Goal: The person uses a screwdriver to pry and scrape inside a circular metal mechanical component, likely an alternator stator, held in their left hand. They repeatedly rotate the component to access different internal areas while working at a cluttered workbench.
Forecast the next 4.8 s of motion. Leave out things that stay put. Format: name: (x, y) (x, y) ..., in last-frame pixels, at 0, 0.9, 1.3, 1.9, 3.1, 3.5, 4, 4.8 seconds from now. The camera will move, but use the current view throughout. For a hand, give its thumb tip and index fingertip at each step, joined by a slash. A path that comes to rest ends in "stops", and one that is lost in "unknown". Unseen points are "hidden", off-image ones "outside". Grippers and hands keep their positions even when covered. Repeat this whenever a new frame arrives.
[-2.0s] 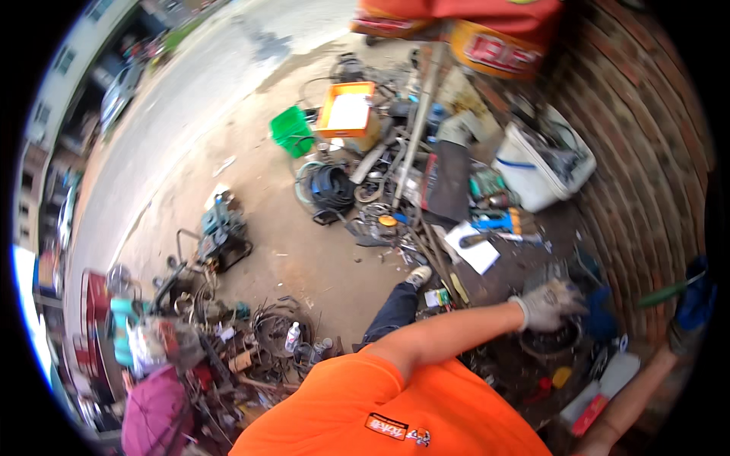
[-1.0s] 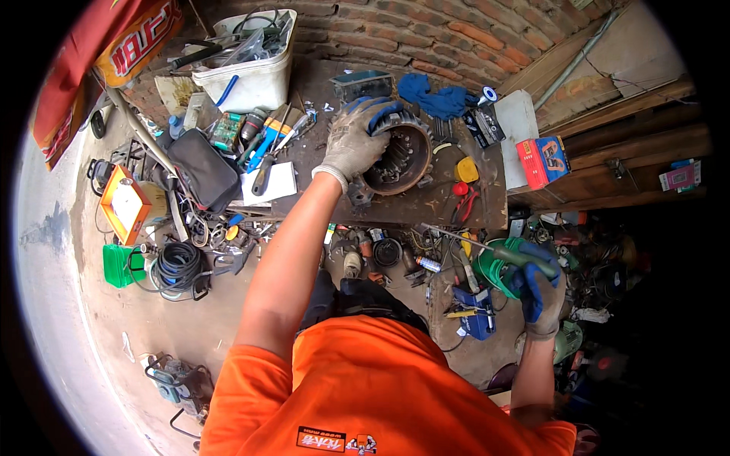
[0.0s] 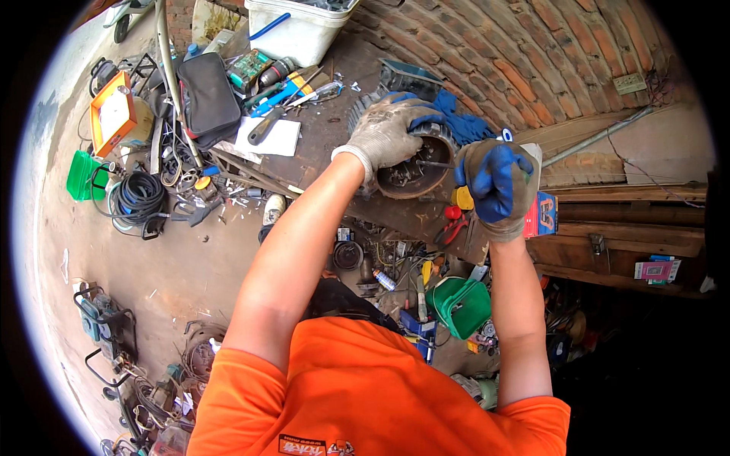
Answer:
finned metal motor stator housing: (411, 157) (411, 147) (412, 146) (412, 144) stops
green-handled long screwdriver: (449, 166) (458, 153) (463, 147) (442, 145) (440, 144) (443, 148) (453, 134) (461, 172)
left hand: (415, 136)/(437, 114) (423, 126)/(436, 104) (420, 121)/(435, 98) (422, 121)/(435, 95) (421, 118)/(436, 95) (420, 114)/(435, 91) (420, 112)/(436, 90) (424, 115)/(442, 95)
right hand: (503, 154)/(488, 180) (429, 175)/(434, 180) (534, 175)/(521, 199) (503, 148)/(493, 180) (487, 180)/(485, 195) (493, 192)/(496, 200) (528, 128)/(517, 170) (459, 188)/(444, 182)

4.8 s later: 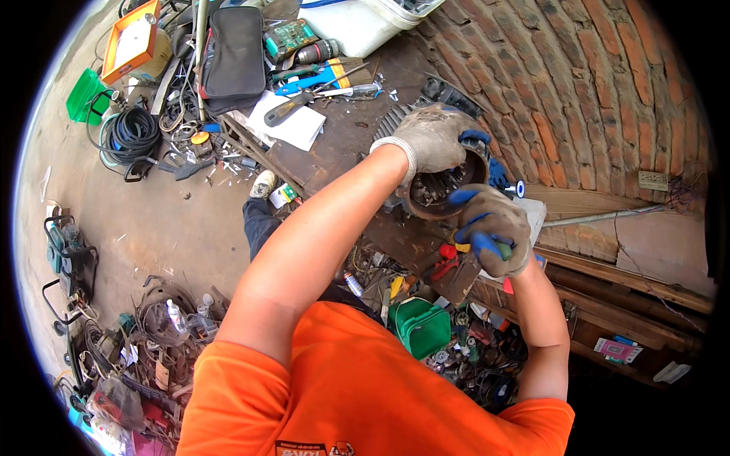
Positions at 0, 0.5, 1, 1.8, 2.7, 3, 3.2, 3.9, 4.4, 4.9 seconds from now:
green-handled long screwdriver: (485, 231) (487, 221) (440, 208) (524, 228) (500, 227) (497, 234) (496, 237) (495, 242) (499, 238) (499, 215)
left hand: (459, 152)/(482, 136) (458, 143)/(470, 123) (457, 159)/(479, 139) (456, 133)/(468, 110) (450, 147)/(468, 108) (435, 162)/(465, 115) (434, 159)/(465, 115) (433, 160)/(465, 117) (434, 160)/(464, 113) (430, 146)/(464, 103)
right hand: (478, 247)/(465, 236) (490, 252)/(497, 219) (436, 214)/(441, 191) (535, 259)/(547, 229) (502, 267)/(511, 236) (499, 271)/(508, 242) (497, 273)/(506, 244) (492, 281)/(504, 252) (497, 274)/(507, 242) (499, 243)/(509, 212)

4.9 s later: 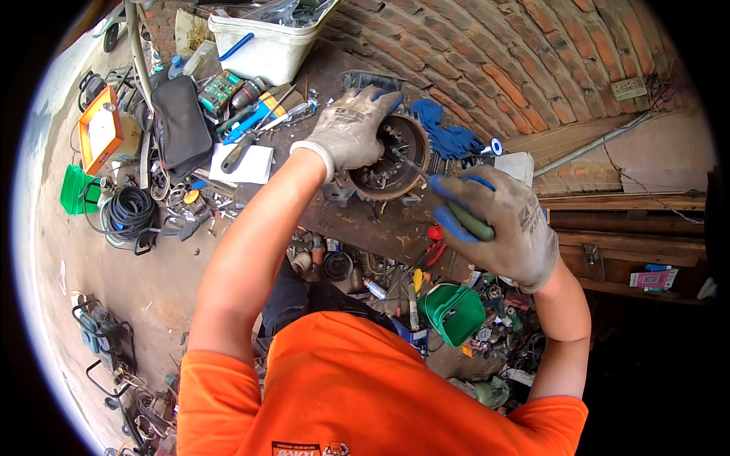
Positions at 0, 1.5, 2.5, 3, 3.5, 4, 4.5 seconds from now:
finned metal motor stator housing: (388, 155) (371, 133) (377, 152) (372, 153) (372, 154) (374, 157) (373, 151)
green-handled long screwdriver: (439, 189) (495, 194) (423, 232) (402, 233) (403, 231) (399, 231) (396, 230)
left hand: (374, 142)/(393, 89) (350, 75)/(361, 66) (361, 156)/(379, 86) (357, 164)/(376, 89) (359, 155)/(372, 88) (363, 160)/(373, 92) (367, 156)/(372, 86)
right hand: (449, 217)/(448, 182) (505, 225)/(509, 194) (421, 269)/(429, 237) (403, 257)/(406, 235) (409, 253)/(408, 231) (406, 252)/(405, 229) (399, 255)/(399, 235)

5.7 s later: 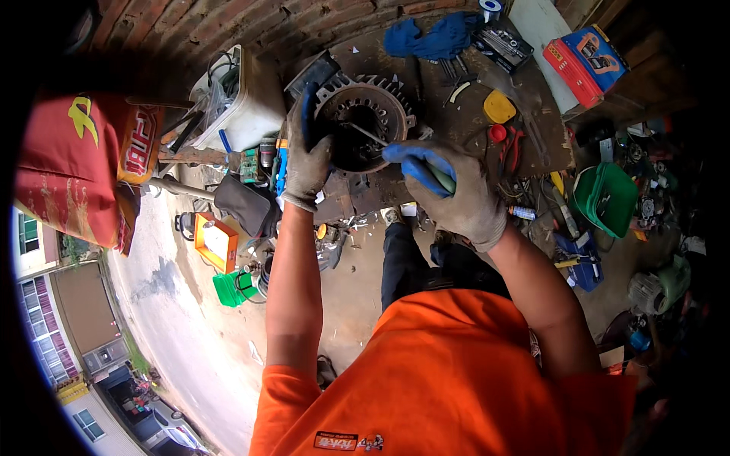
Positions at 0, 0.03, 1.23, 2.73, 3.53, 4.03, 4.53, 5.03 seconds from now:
green-handled long screwdriver: (405, 154) (406, 154) (415, 153) (422, 153) (422, 162) (422, 163) (420, 166) (396, 167)
left hand: (329, 137)/(307, 90) (328, 134)/(306, 89) (300, 114)/(299, 89) (350, 136)/(302, 90) (354, 131)/(301, 88) (346, 132)/(301, 90) (339, 134)/(299, 90) (339, 131)/(298, 91)
right hand: (393, 181)/(391, 145) (389, 182)/(388, 148) (417, 173)/(408, 150) (448, 170)/(439, 145) (455, 174)/(439, 153) (455, 175)/(439, 158) (448, 182)/(434, 161) (387, 190)/(406, 160)

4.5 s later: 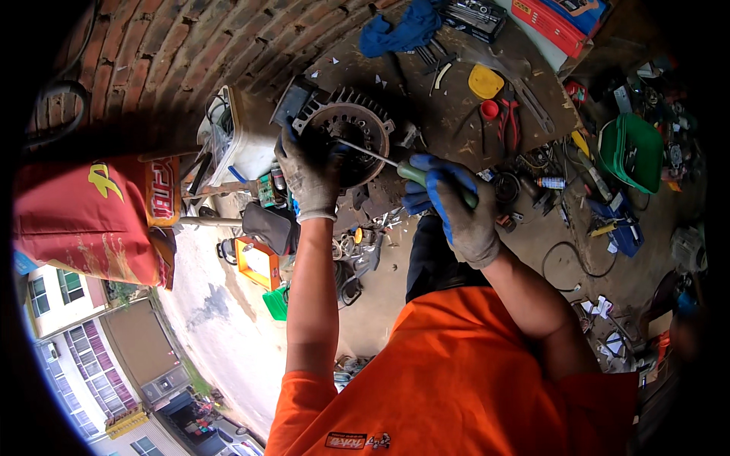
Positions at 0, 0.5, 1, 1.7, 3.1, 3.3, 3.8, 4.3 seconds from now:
green-handled long screwdriver: (404, 169) (372, 178) (372, 160) (360, 158) (406, 173) (403, 171) (401, 176) (403, 181)
left hand: (335, 150)/(286, 120) (334, 147)/(285, 120) (329, 143)/(285, 118) (327, 141)/(286, 116) (345, 140)/(290, 112) (346, 142)/(290, 114) (349, 144)/(290, 115) unknown
right hand: (434, 179)/(419, 160) (369, 201)/(380, 169) (354, 173)/(357, 149) (350, 164)/(351, 143) (430, 200)/(419, 170) (425, 196)/(414, 166) (424, 202)/(410, 172) (423, 206)/(411, 177)

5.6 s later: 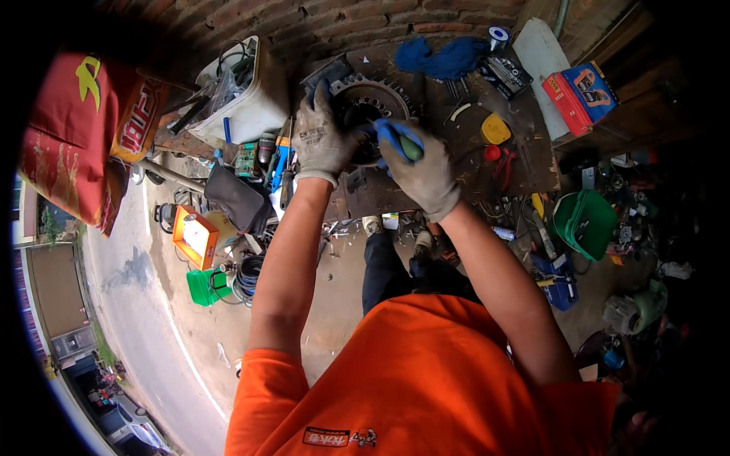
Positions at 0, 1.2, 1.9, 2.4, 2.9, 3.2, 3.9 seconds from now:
finned metal motor stator housing: (370, 116) (391, 135) (379, 131) (372, 136) (375, 137) (384, 143) (384, 143)
green-handled long screwdriver: (395, 137) (395, 173) (518, 202) (446, 166) (434, 165) stops
long flat rusty metal tool: (525, 156) (525, 156) (525, 156) (525, 156) (525, 156) (525, 212) (482, 164)
left hand: (364, 123)/(318, 81) (376, 146)/(347, 105) (356, 122)/(334, 91) (352, 123)/(326, 96) (340, 99)/(331, 91) (358, 120)/(352, 101) (380, 135)/(370, 98)
right hand: (372, 134)/(377, 123) (394, 162)/(387, 144) (522, 208)/(517, 182) (439, 188)/(454, 162) (523, 181)/(532, 172) (546, 216)/(545, 206) (490, 182)/(494, 171)

